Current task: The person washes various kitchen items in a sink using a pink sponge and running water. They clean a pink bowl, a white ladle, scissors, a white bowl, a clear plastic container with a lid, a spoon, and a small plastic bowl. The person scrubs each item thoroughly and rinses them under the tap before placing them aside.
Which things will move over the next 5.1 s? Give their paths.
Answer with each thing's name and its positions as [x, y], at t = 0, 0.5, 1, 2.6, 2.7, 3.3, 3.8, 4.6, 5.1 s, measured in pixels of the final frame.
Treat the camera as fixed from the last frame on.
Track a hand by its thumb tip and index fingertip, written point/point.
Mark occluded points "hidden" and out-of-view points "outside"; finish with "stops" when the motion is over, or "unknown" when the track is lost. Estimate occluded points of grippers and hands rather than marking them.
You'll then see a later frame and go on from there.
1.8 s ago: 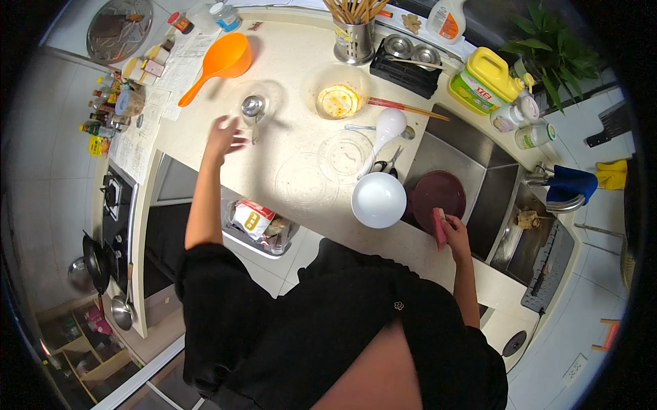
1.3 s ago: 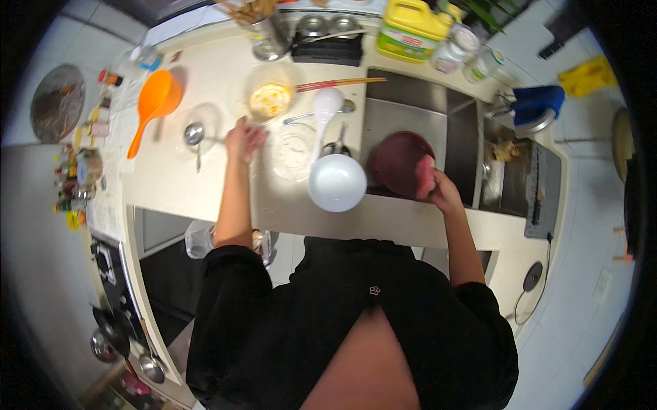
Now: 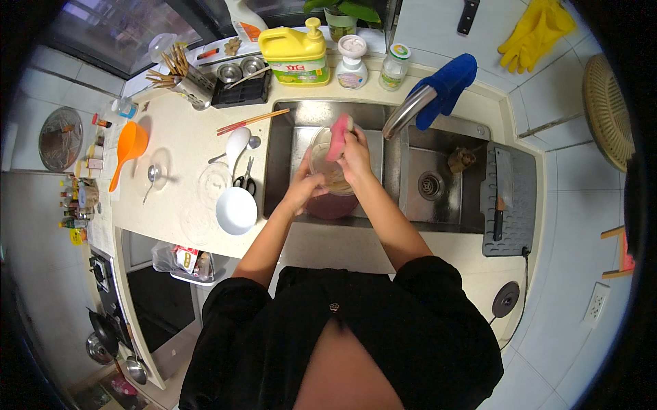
pink sponge: [339, 137] [303, 154] hidden [359, 146] [359, 146] [336, 186] [345, 179] [309, 165] [319, 151]
large clear plastic container: [333, 162] [336, 147] [322, 142] [337, 128] [338, 128] [301, 145] [295, 150] [324, 148] [325, 149]
left hand: [323, 180]/[309, 148] [319, 166]/[323, 148] [287, 133]/[291, 126] [322, 149]/[328, 116] [322, 149]/[330, 116] [285, 160]/[266, 142] [279, 165]/[263, 147] [299, 168]/[293, 133] [298, 154]/[290, 124]
right hand: [345, 130]/[345, 126] [308, 155]/[305, 147] [320, 168]/[328, 163] [362, 137]/[364, 135] [361, 139]/[362, 136] [331, 188]/[336, 182] [344, 177]/[350, 171] [314, 166]/[309, 159] [322, 162]/[325, 159]

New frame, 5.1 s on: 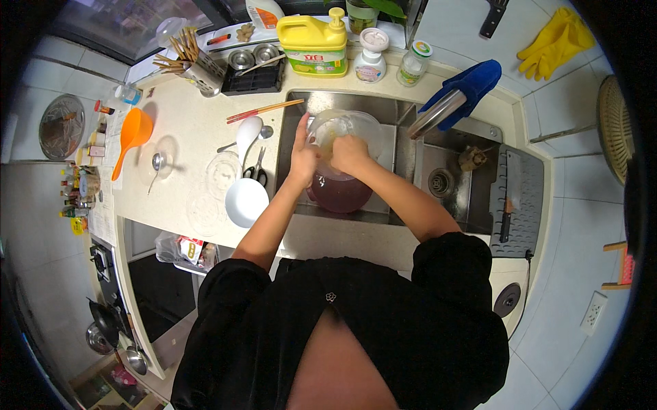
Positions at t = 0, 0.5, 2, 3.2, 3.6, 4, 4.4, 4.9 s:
pink sponge: [334, 143] [344, 131] [357, 155] [383, 167] [349, 55] [341, 46] [340, 56] [383, 170]
large clear plastic container: [342, 141] [342, 137] [323, 136] [383, 108] [383, 108] [383, 108] [383, 108] [378, 137]
left hand: [315, 146]/[307, 114] [314, 144]/[309, 120] [300, 160]/[302, 129] [345, 125]/[341, 123] [337, 6]/[341, 8] [344, 10]/[346, 15] [342, 9]/[342, 12] [360, 141]/[349, 135]
right hand: [336, 154]/[339, 152] [343, 142]/[344, 134] [363, 139]/[350, 143] [394, 156]/[382, 155] [351, 55]/[349, 48] [342, 44]/[341, 39] [342, 58]/[343, 54] [393, 165]/[386, 163]

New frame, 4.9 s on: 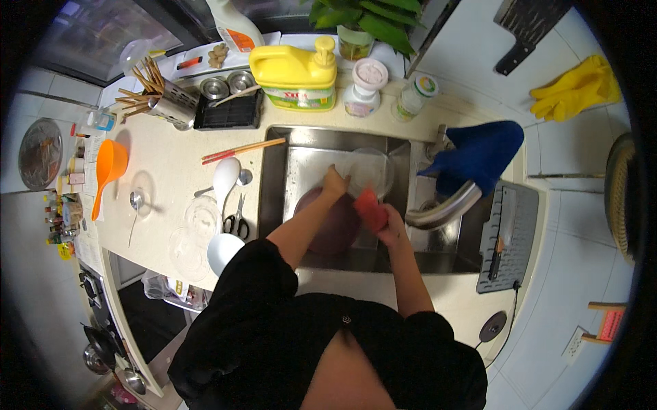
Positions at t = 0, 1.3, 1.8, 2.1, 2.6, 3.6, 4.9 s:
pink sponge: [371, 210] [323, 213] [344, 212] [343, 215] [344, 216] [297, 229] [332, 185]
large clear plastic container: [366, 173] [326, 212] [361, 208] [358, 213] [358, 213] [301, 246] [327, 295]
left hand: [347, 174]/[335, 167] [304, 226]/[299, 224] [209, 121]/[205, 119] [215, 120]/[209, 116] [212, 120]/[206, 117] [277, 229]/[280, 192] [290, 248]/[283, 207]
right hand: [382, 205]/[374, 202] [329, 243]/[321, 228] [349, 240]/[343, 231] [343, 241]/[337, 233] [344, 243]/[343, 237] [302, 248]/[303, 222] [327, 209]/[326, 203]

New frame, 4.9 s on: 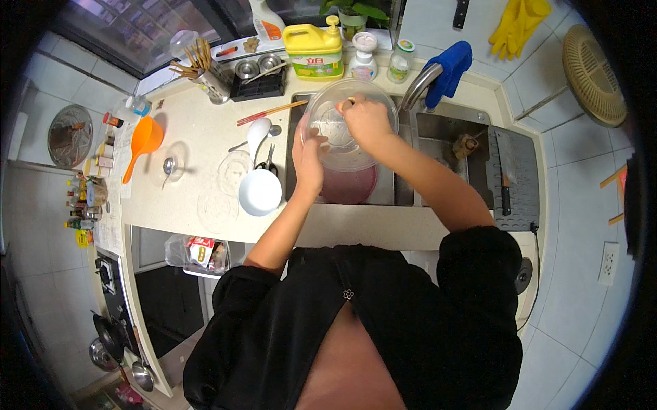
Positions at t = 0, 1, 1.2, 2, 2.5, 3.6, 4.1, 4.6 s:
pink sponge: [346, 105] [338, 108] [319, 130] [326, 153] [326, 99] [313, 133] [310, 146] [378, 96]
large clear plastic container: [349, 123] [341, 117] [339, 109] [343, 124] [355, 122] [330, 123] [323, 104] [319, 134]
left hand: [317, 141]/[311, 114] [300, 120]/[307, 104] [295, 113]/[305, 97] [296, 113]/[319, 111] [335, 148]/[323, 114] [300, 125]/[289, 101] [284, 105]/[290, 96] [289, 133]/[291, 110]
right hand: [344, 124]/[343, 119] [339, 122]/[335, 115] [316, 129]/[316, 122] [325, 149]/[320, 141] [337, 103]/[333, 98] [319, 139]/[319, 137] [322, 150]/[314, 137] [378, 97]/[375, 94]

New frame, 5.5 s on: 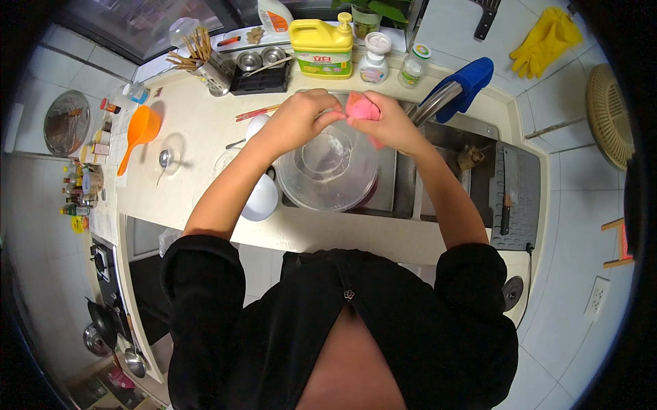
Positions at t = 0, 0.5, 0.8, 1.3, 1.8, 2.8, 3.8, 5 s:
pink sponge: [363, 113] [385, 126] [375, 120] [378, 130] [384, 139] [356, 144] [317, 121] [326, 125]
large clear plastic container: [327, 161] [331, 137] [329, 146] [330, 141] [331, 137] [342, 110] [342, 141] [320, 136]
left hand: [339, 116]/[335, 109] [317, 92]/[311, 86] [343, 115]/[346, 105] [340, 106]/[339, 96] [336, 99]/[333, 89] [346, 116]/[359, 117] [330, 171]/[343, 120] [322, 157]/[325, 124]
right hand: [350, 121]/[353, 106] [365, 130]/[367, 123] [358, 124]/[361, 117] [362, 130]/[366, 126] [364, 137]/[370, 138] [354, 144]/[362, 129] [325, 122]/[321, 116] [342, 138]/[334, 125]

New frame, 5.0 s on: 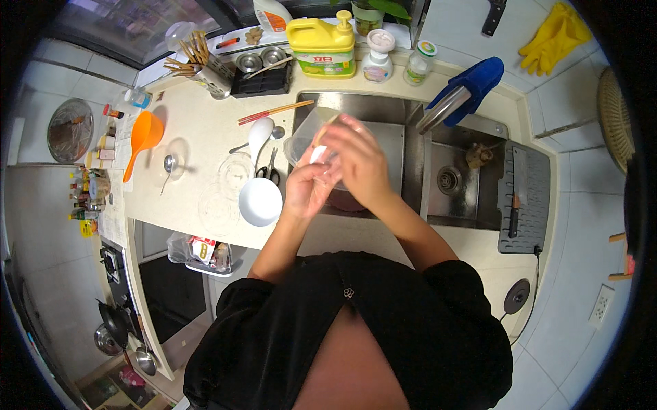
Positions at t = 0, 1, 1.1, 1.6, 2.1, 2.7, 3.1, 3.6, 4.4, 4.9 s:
pink sponge: [326, 133] [383, 147] [390, 156] [387, 189] [362, 184] [323, 172] [356, 170] [350, 169] [370, 161] [344, 179]
large clear plastic container: [321, 143] [319, 137] [283, 125] [215, 210] stops
dark pink bowl: [349, 188] [349, 188] [349, 188] [349, 188] [354, 181] [359, 175] [358, 173] [368, 179] stops
left hand: [324, 167]/[326, 130] [335, 173]/[335, 161] [299, 171]/[296, 160] [215, 230]/[213, 226] [328, 187]/[314, 183] [308, 181]/[322, 177] [331, 178]/[325, 170] [342, 188]/[340, 170] stops
right hand: [343, 146]/[334, 133] [388, 138]/[384, 132] [395, 146]/[386, 143] [389, 185]/[381, 180] [360, 178]/[363, 175] [327, 174]/[326, 164] [356, 168]/[359, 159] [345, 166]/[346, 163] [370, 169]/[369, 168] [343, 187]/[339, 179]

